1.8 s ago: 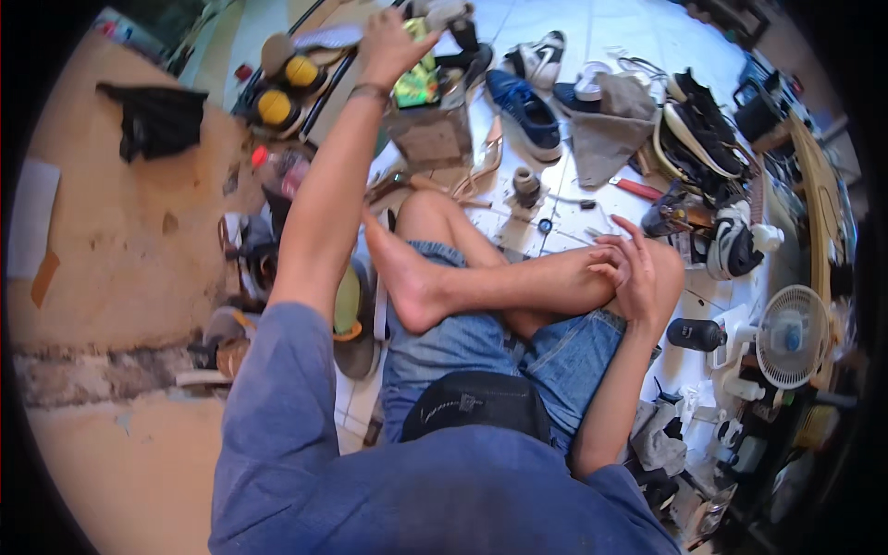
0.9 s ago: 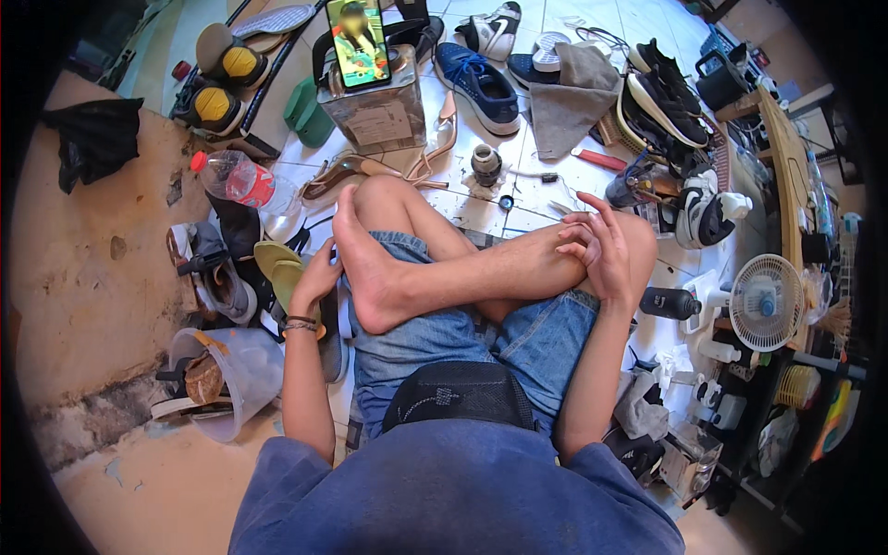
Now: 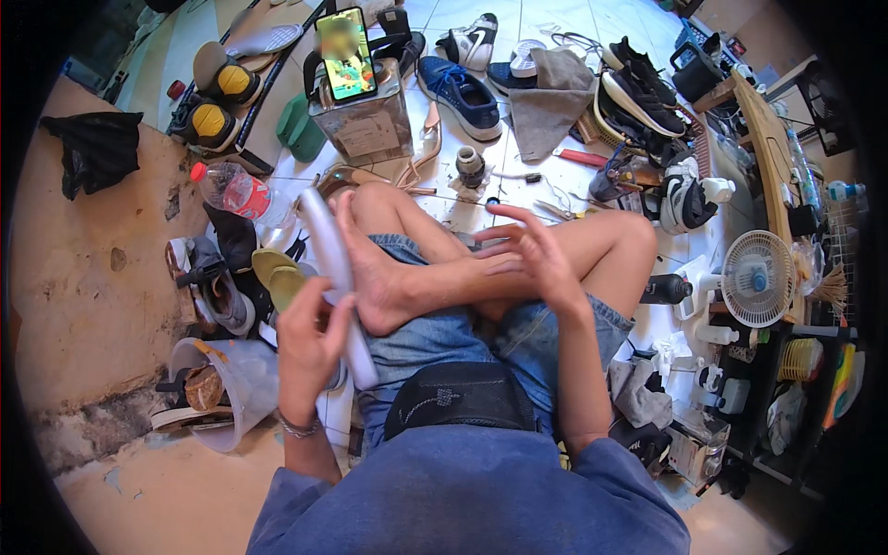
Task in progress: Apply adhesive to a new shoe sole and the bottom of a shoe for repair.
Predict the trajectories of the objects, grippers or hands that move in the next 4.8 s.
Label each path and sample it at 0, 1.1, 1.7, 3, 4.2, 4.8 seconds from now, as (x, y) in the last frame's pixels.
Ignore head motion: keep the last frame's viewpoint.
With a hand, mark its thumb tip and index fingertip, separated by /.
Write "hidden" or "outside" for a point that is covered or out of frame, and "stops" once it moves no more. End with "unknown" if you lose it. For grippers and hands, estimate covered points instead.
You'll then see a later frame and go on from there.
white shoe sole: (334, 284) (359, 279) (359, 275) (375, 273) (369, 270) (396, 259)
white toothbrush for glue: (515, 176) (513, 175) (535, 163) (490, 119) (481, 107) (531, 139)
left hand: (352, 301)/(338, 293) (341, 260)/(358, 244) (336, 245)/(364, 233) (334, 244)/(371, 228) (325, 245)/(373, 239) (349, 233)/(403, 225)
right hand: (520, 236)/(496, 209) (523, 149)/(521, 145) (521, 153)/(524, 165) (479, 109)/(492, 117) (470, 101)/(489, 106) (550, 126)/(539, 131)

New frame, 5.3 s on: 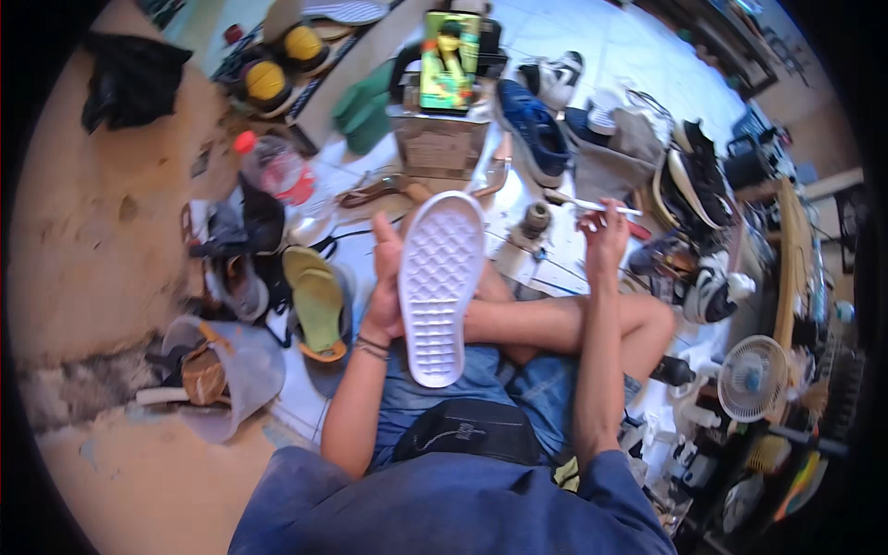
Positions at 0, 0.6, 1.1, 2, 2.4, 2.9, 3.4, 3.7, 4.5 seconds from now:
white shoe sole: (438, 287) (441, 296) (451, 291) (507, 308) (500, 319) (488, 311) (482, 302) (484, 303) (484, 309)
white toothbrush for glue: (592, 205) (602, 213) (616, 205) (542, 286) (514, 286) (499, 286) (489, 344) (492, 336) (506, 316)
left hand: (398, 246)/(446, 233) (399, 261)/(443, 229) (410, 246)/(432, 221) (451, 278)/(428, 217) (459, 272)/(446, 219) (447, 250)/(447, 216) (440, 245)/(452, 220) (435, 243)/(454, 220) (435, 252)/(461, 233)
right hand: (612, 207)/(601, 204) (620, 212)/(611, 207) (625, 214)/(619, 204) (550, 313)/(553, 290) (519, 307)/(516, 279) (506, 315)/(501, 293) (507, 349)/(502, 329) (514, 349)/(510, 331) (521, 335)/(519, 314)

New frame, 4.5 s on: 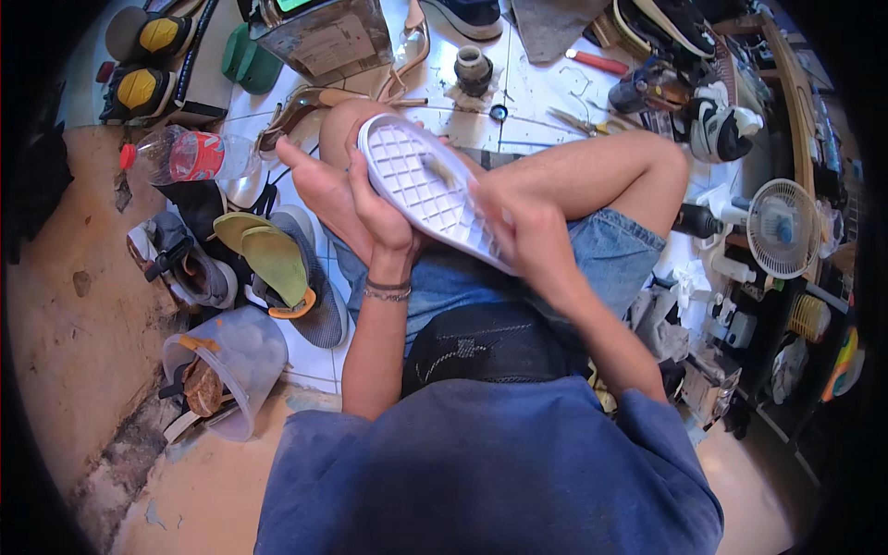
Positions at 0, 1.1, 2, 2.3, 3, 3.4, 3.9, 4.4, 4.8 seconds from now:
white toothbrush for glue: (469, 194) (458, 204) (450, 147) (436, 181) (477, 217) (432, 169) (406, 192) (448, 196) (457, 188)
left hand: (348, 152)/(377, 118) (357, 146)/(385, 113) (339, 150)/(367, 114) (335, 146)/(374, 112) (348, 146)/(316, 120) (351, 151)/(319, 126) (344, 155)/(302, 138) (331, 159)/(302, 134) (336, 154)/(301, 130)
right hand: (496, 211)/(484, 187) (478, 231)/(467, 207) (471, 178)/(455, 153) (471, 199)/(462, 190) (495, 225)/(489, 211) (453, 192)/(447, 175) (434, 205)/(423, 183) (456, 224)/(448, 202) (466, 204)/(458, 185)

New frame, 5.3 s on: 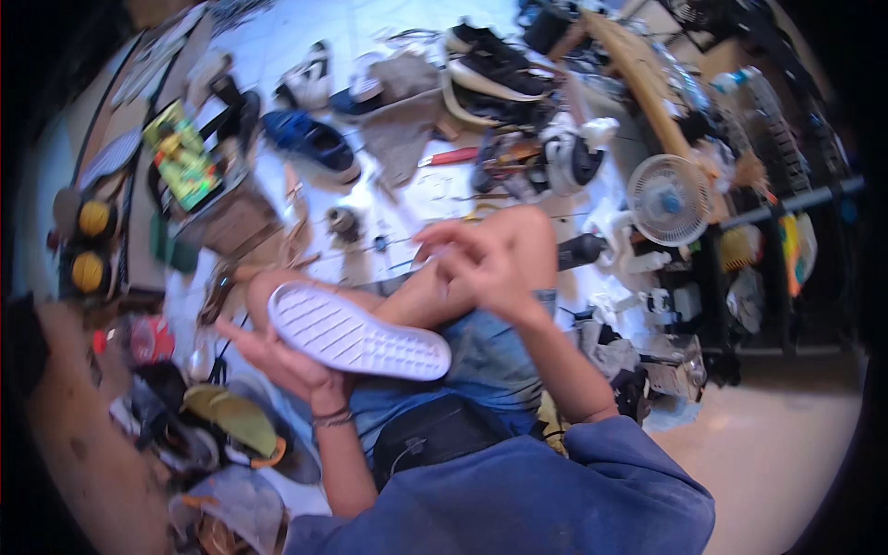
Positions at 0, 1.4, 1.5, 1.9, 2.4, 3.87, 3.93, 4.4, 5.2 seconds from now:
white shoe sole: (354, 336) (360, 331) (358, 332) (357, 333) (359, 332) (358, 338) (357, 338) (355, 320) (398, 319)
white toothbrush for glue: (412, 225) (335, 181) (333, 176) (369, 164) (392, 175) (394, 180) (386, 186) (381, 167) (384, 187)
left hand: (274, 326)/(226, 318) (285, 319)/(283, 291) (286, 319)/(287, 290) (287, 319)/(301, 283) (287, 319)/(303, 282) (281, 320)/(269, 296) (280, 320)/(265, 297) (269, 311)/(233, 294) (419, 353)/(415, 303)
right hand: (439, 257)/(414, 233) (323, 180)/(337, 175) (322, 172)/(334, 167) (369, 145)/(374, 154) (403, 160)/(393, 167) (401, 173)/(393, 177) (396, 177)/(389, 181) (379, 161)/(371, 166) (388, 178)/(379, 182)

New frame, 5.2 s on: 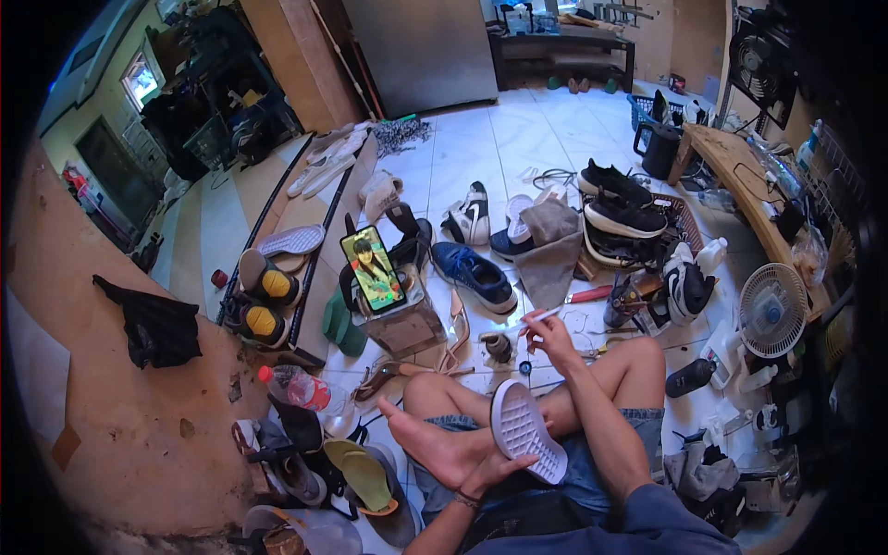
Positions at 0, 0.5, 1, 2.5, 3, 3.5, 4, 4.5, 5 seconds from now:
white shoe sole: (526, 432) (491, 427) (445, 406) (438, 412) stops
white toothbrush for glue: (529, 323) (553, 318) (510, 382) (499, 453) (504, 425) (486, 447) (500, 426) (490, 446) (515, 442)
left hand: (537, 460)/(542, 420) (470, 446)/(509, 422) (406, 409)/(405, 392) (404, 415)/(400, 395) (409, 411)/(413, 393) (402, 413)/(400, 391) stops
right hand: (532, 316)/(525, 318) (560, 334)/(547, 322) (533, 401)/(524, 390) (513, 455)/(505, 446) (514, 436)/(506, 427) (505, 451)/(497, 440) (507, 439)/(502, 428) (506, 454)/(500, 443) (522, 451)/(516, 440)

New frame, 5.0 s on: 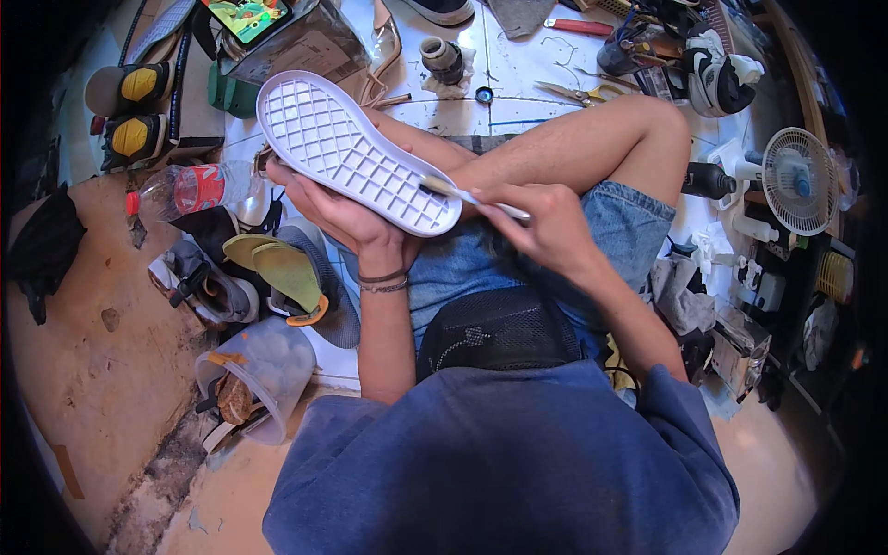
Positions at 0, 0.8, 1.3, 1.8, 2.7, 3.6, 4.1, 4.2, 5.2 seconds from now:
white shoe sole: (354, 154) (355, 154) (350, 152) (355, 152) (342, 203) (340, 210) stops
white toothbrush for glue: (476, 200) (451, 230) (399, 205) (478, 200) (425, 210) (391, 210) (393, 210) (392, 210) (409, 218)
left hand: (303, 173)/(303, 135) (296, 172)/(303, 132) (295, 163)/(313, 118) (288, 180)/(287, 135) (306, 222)/(283, 201) (484, 280)/(506, 256) (482, 286)/(492, 261) (481, 286)/(487, 261) (450, 305)/(461, 298)
right hand: (487, 214)/(478, 197) (472, 240)/(460, 225) (420, 221)/(419, 207) (491, 214)/(483, 198) (439, 225)/(433, 210) (450, 248)/(439, 229) (448, 248)/(446, 234) (447, 247)/(446, 234) (428, 228)/(427, 217)

